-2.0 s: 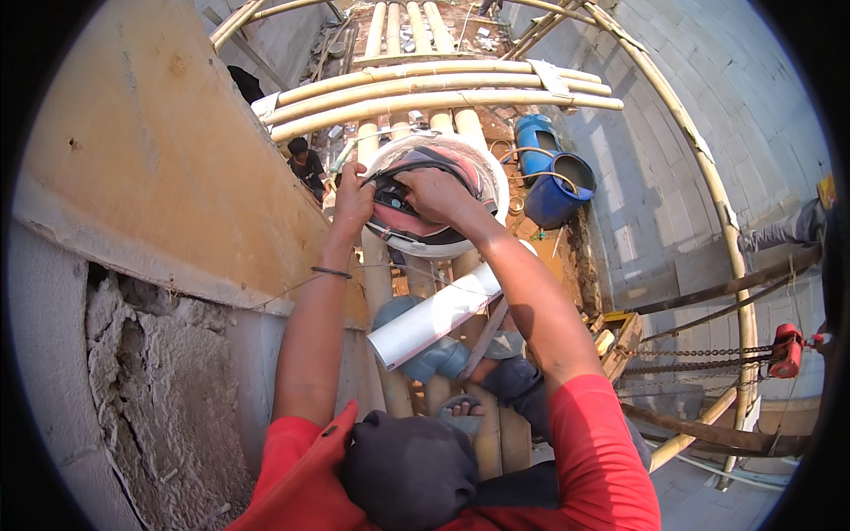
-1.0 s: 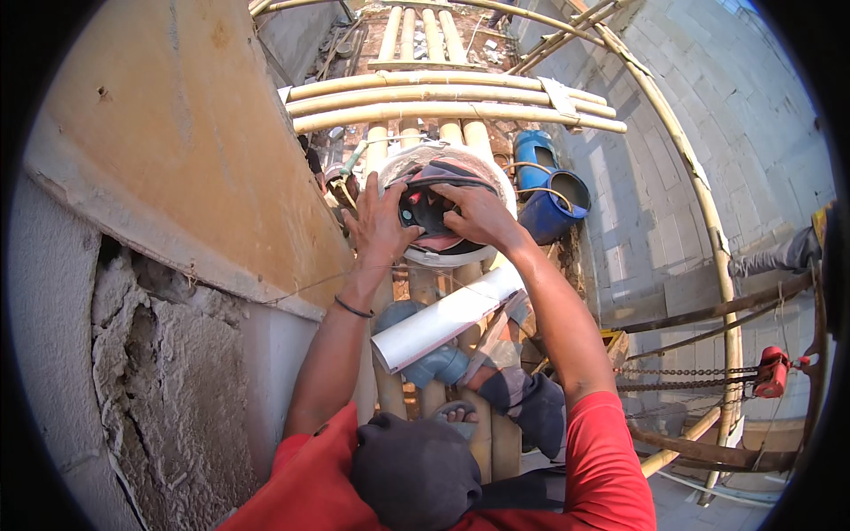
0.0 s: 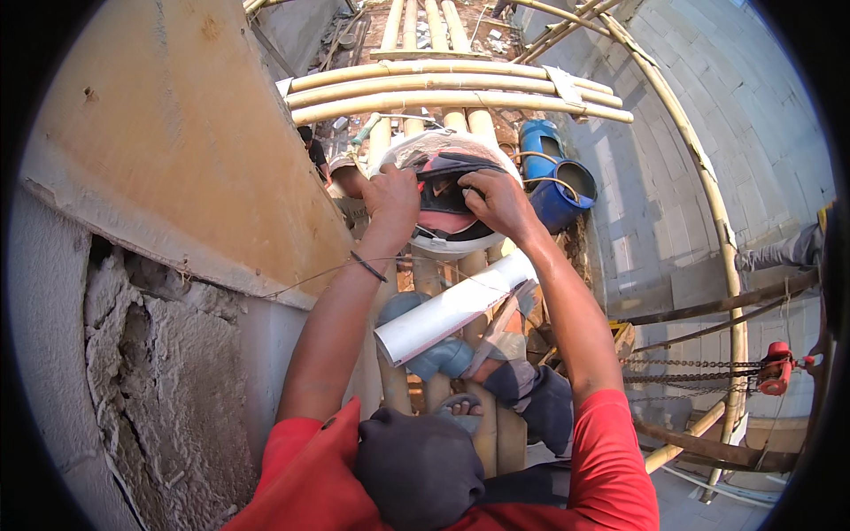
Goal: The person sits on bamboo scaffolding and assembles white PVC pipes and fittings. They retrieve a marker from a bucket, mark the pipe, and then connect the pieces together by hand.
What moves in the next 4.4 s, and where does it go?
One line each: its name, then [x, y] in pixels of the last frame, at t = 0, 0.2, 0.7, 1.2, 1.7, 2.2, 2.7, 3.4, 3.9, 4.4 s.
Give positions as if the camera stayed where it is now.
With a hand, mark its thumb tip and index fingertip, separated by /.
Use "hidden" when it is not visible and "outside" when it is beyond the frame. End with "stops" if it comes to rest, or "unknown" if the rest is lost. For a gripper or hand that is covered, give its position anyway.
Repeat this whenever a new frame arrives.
white PVC pipe: [456, 307] [456, 307] [456, 307] [456, 307] [456, 307] [456, 307] [456, 307] [456, 307] [470, 299] [475, 292]
black marker pen: hidden hidden hidden hidden hidden [382, 184] [431, 163] [499, 171] [569, 275] [511, 304]
left hand: [403, 182]/[402, 185] [400, 186]/[400, 189] [414, 184]/[418, 180] [442, 231]/[407, 188] [396, 200]/[386, 190] [391, 186]/[390, 174] [423, 185]/[424, 164] [485, 210]/[498, 218] [427, 346]/[411, 304] [406, 336]/[410, 296]
right hand: [471, 196]/[464, 182] [471, 211]/[461, 192] [488, 203]/[471, 153] [465, 214]/[450, 187] [416, 196]/[415, 197] [401, 205]/[410, 202] [449, 142]/[457, 138] [479, 181]/[475, 162] [577, 261]/[566, 265] [497, 300]/[500, 279]

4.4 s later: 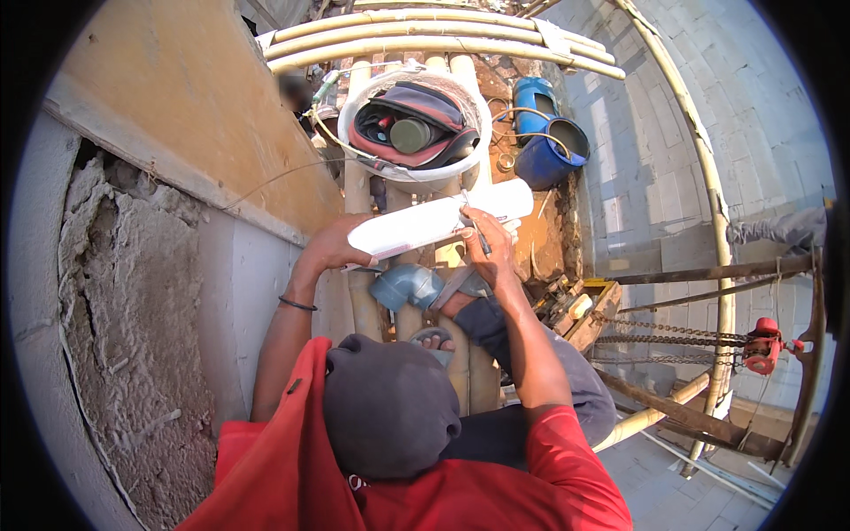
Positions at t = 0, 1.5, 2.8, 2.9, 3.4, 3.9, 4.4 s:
black marker pen: [478, 234] [442, 216] [440, 227] [436, 236] [421, 273] hidden hidden
blue-grey PVC elbow fitting: [390, 288] [390, 288] [337, 243] stops
blue-grey PVC elbow fitting: [422, 285] [422, 285] [422, 285] [422, 285] [407, 252] [413, 241] [415, 242]
left hand: [372, 267]/[378, 227] [375, 210]/[346, 195] [344, 258]/[330, 224] stops
right hand: [463, 228]/[467, 208] [428, 210]/[427, 203] [423, 222]/[423, 212] [415, 246]/[417, 234] [409, 275]/[427, 247] [416, 261]/[438, 242] [417, 259]/[440, 239]

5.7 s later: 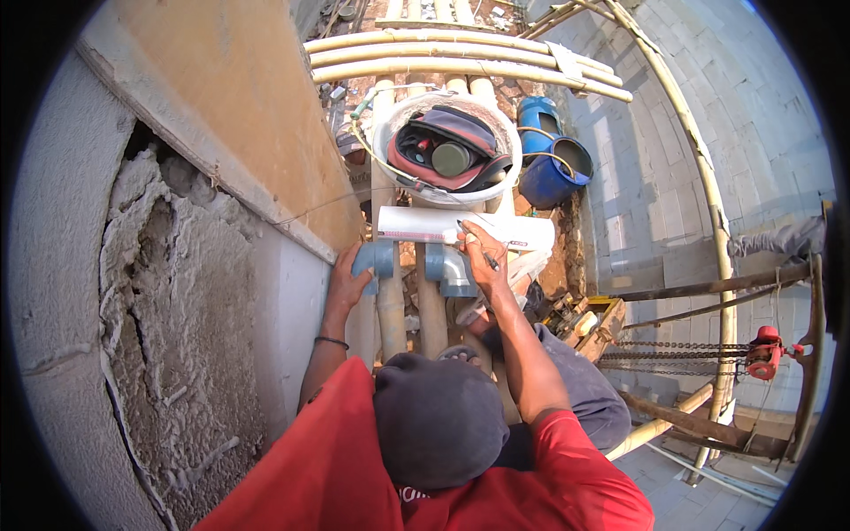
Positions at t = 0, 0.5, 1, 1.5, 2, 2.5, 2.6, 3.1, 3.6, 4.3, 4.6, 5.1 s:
white PVC pipe: [465, 227] [465, 227] [465, 227] [465, 227] [465, 227] [465, 227] [465, 227] [460, 229] [486, 224] [559, 222] [537, 242] [513, 249]
black marker pen: [478, 247] [470, 230] [469, 231] [468, 233] [469, 234] [464, 236] [462, 238] [561, 232] [587, 236] [556, 239] [545, 240] [531, 241]
blue-grey PVC elbow fitting: [373, 260] [372, 260] [373, 258] [372, 260] [377, 259] [376, 260] [376, 258] [401, 296] [414, 303] [427, 319] [441, 304] [435, 301]
left hand: [367, 273]/[357, 243] [366, 276]/[357, 245] [366, 275]/[357, 244] [366, 274]/[356, 245] [365, 276]/[356, 245] [364, 276]/[354, 246] [364, 276]/[355, 246] [393, 305]/[384, 274] [415, 310]/[394, 282] [431, 303]/[421, 255] [438, 299]/[428, 250] [431, 302]/[422, 261]
right hand: [465, 241]/[464, 225] [451, 226]/[453, 226] [449, 229]/[454, 229] [448, 232]/[452, 231] [447, 232]/[451, 232] [444, 237]/[449, 236] [447, 237]/[448, 236] [556, 219]/[567, 222] [576, 223]/[574, 222] [602, 240]/[602, 242] [559, 243]/[556, 245] [517, 241]/[515, 246]

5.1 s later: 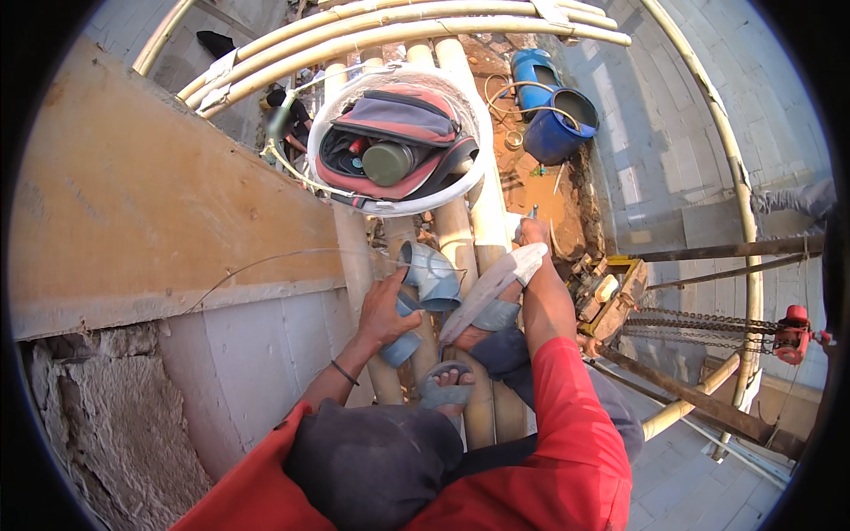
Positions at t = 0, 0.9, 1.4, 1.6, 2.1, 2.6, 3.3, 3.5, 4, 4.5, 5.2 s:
black marker pen: [533, 215] [543, 272] [460, 336] [462, 330] [405, 255] [393, 251] [373, 244] [339, 194] [305, 141] [344, 154] hidden
left hand: [413, 315]/[398, 269] [395, 284]/[378, 256] [462, 310]/[467, 312] [465, 303]/[472, 307] [406, 270]/[406, 265] [460, 295]/[459, 285] [389, 249]/[375, 224] [334, 194]/[319, 179] [291, 140]/[280, 137] [345, 157]/[338, 155] [333, 119]/[343, 115]
right hand: [517, 217]/[515, 223] [519, 277]/[513, 266] [460, 362]/[458, 351] [461, 360]/[470, 344] unknown

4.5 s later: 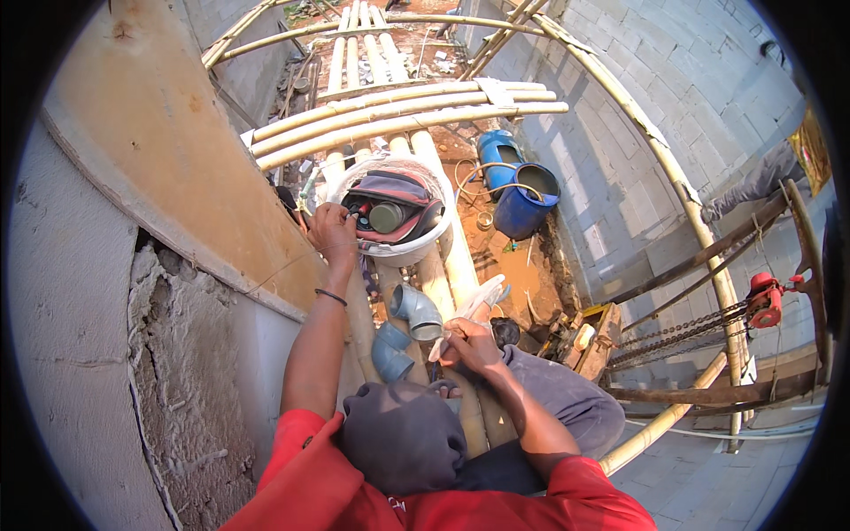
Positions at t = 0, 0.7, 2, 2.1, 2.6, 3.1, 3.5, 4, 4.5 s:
left hand: [351, 218]/[347, 216] [339, 193]/[347, 191] [357, 188]/[349, 191] [333, 189]/[329, 195] [359, 193]/[365, 191] [357, 193]/[359, 189] [356, 198]/[357, 196] [352, 203]/[353, 197] [346, 200]/[347, 198]
right hand: [449, 335]/[447, 327] [350, 171]/[352, 170] [347, 194]/[350, 194] [321, 201]/[323, 199] [369, 197]/[370, 192] [389, 215]/[385, 203] [379, 214]/[384, 191] [364, 220]/[362, 209] [357, 223]/[357, 218]

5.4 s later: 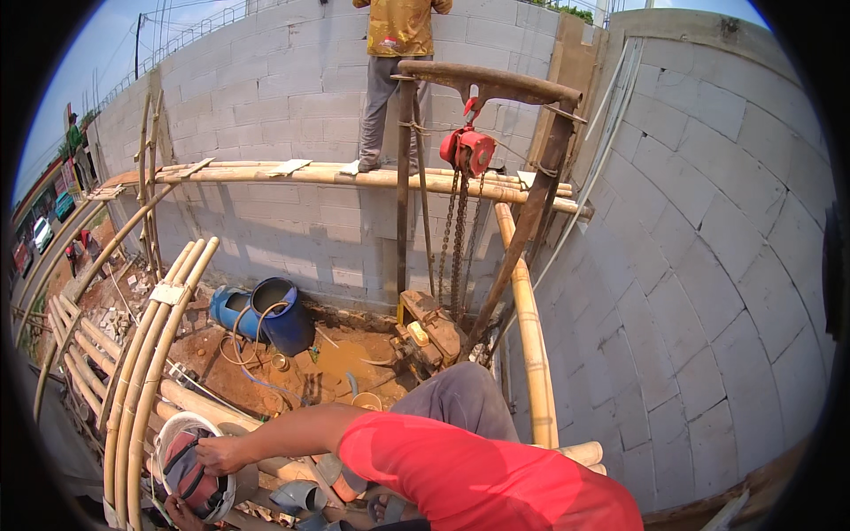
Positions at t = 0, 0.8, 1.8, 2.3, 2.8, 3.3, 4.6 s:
left hand: [166, 499]/[157, 491] [208, 470]/[185, 442] [256, 483]/[244, 474] [239, 479]/[227, 472] [247, 494]/[238, 488] [241, 492]/[230, 487] [237, 490]/[225, 484]
right hand: [210, 480]/[206, 470] [432, 430]/[404, 428] [352, 422]/[355, 423] [354, 438]/[355, 431] stops

